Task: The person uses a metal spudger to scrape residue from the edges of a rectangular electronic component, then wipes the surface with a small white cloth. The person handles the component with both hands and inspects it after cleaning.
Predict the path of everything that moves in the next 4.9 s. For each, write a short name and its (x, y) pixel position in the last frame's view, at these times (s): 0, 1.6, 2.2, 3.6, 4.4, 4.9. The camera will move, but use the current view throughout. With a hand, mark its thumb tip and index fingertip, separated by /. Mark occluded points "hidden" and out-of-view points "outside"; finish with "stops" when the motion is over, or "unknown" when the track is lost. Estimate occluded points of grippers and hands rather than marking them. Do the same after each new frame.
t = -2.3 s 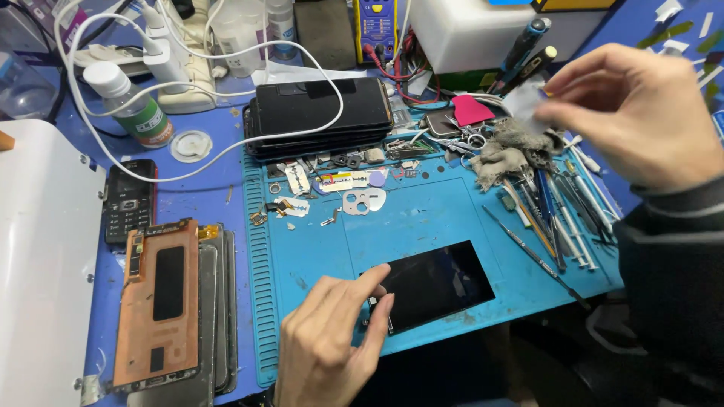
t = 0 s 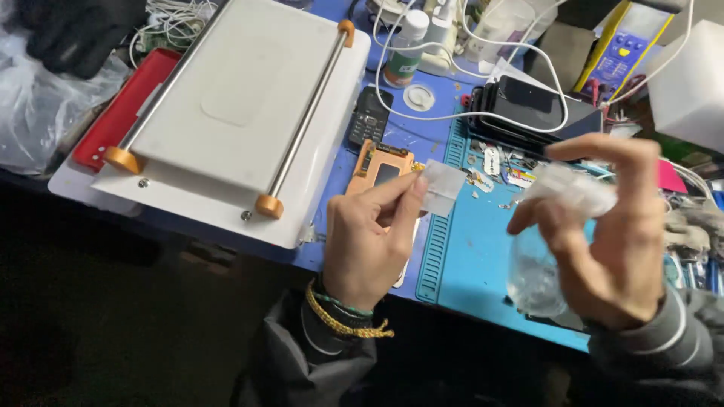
small white cloth: (441, 187) (466, 205) (714, 402) (616, 304) (603, 291) (609, 297)
black phone display panel with silver back: hidden (548, 330) (548, 330) (578, 361) stops
clear plastic pump bottle: (549, 246) outside hidden hidden hidden hidden
left hand: (424, 191)/(430, 178) (459, 195)/(459, 199) (644, 330)/(635, 314) (616, 348)/(601, 258) (633, 358)/(610, 253) (632, 356)/(610, 253)
right hand: (548, 182)/(536, 153) outside (720, 401)/(707, 396) (652, 373)/(613, 309) (630, 379)/(592, 304) (653, 399)/(603, 301)

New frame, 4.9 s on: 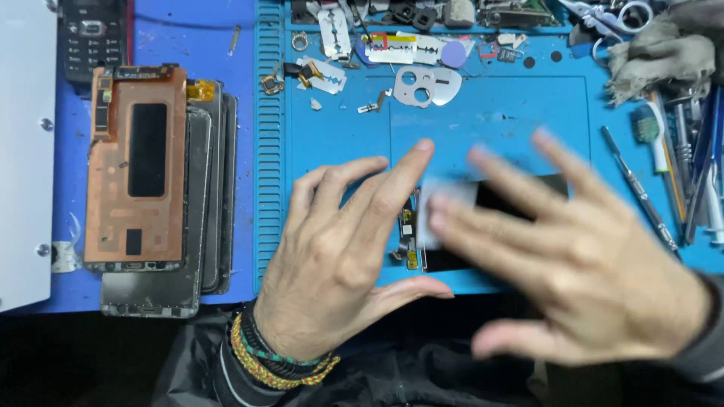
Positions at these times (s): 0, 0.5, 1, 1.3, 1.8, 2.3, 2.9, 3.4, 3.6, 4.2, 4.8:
small white cloth: (443, 213) (516, 184) (529, 210) (530, 242) (557, 247) (560, 189) (459, 189) (522, 212) (574, 230) (594, 242) outside
black phone display panel with silver back: (493, 223) (477, 222) (462, 225) (458, 227) (455, 223) (466, 218) (481, 210) (477, 211) (469, 211) (454, 199) (477, 213)
left hand: (463, 299)/(424, 153) (463, 282)/(430, 149) (465, 277)/(433, 147) (465, 275)/(432, 149) (463, 274)/(430, 149) (463, 275)/(431, 147) (471, 314)/(438, 160) (474, 308)/(436, 150) (465, 277)/(437, 151) (473, 271)/(458, 155) (477, 277)/(506, 212)
right hand: (477, 355)/(431, 224) (535, 365)/(487, 230) (569, 317)/(530, 207) (589, 349)/(540, 219) (607, 371)/(557, 242) (573, 329)/(545, 206) (483, 345)/(439, 224) (554, 376)/(504, 259) (603, 372)/(568, 248) (629, 275)/(598, 254) (721, 140)/outside

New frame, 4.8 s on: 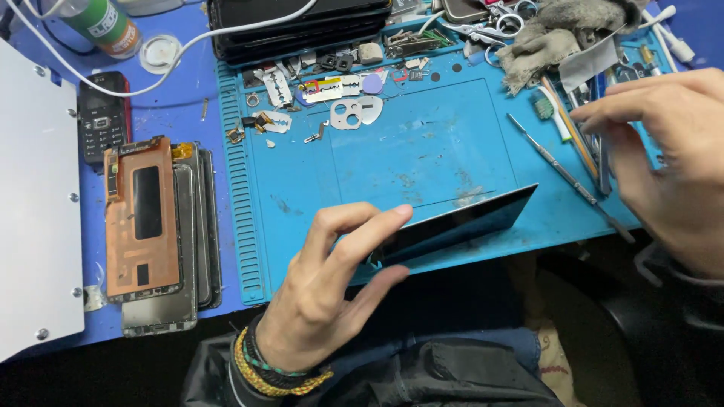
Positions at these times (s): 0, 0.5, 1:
black phone display panel with silver back: (455, 226) (451, 252) (418, 227)
left hand: (400, 267)/(393, 208) (369, 292)/(394, 288) (344, 256)/(356, 260)
right hand: (584, 123)/(583, 120) (559, 279)/(508, 233) (493, 261)/(479, 228)

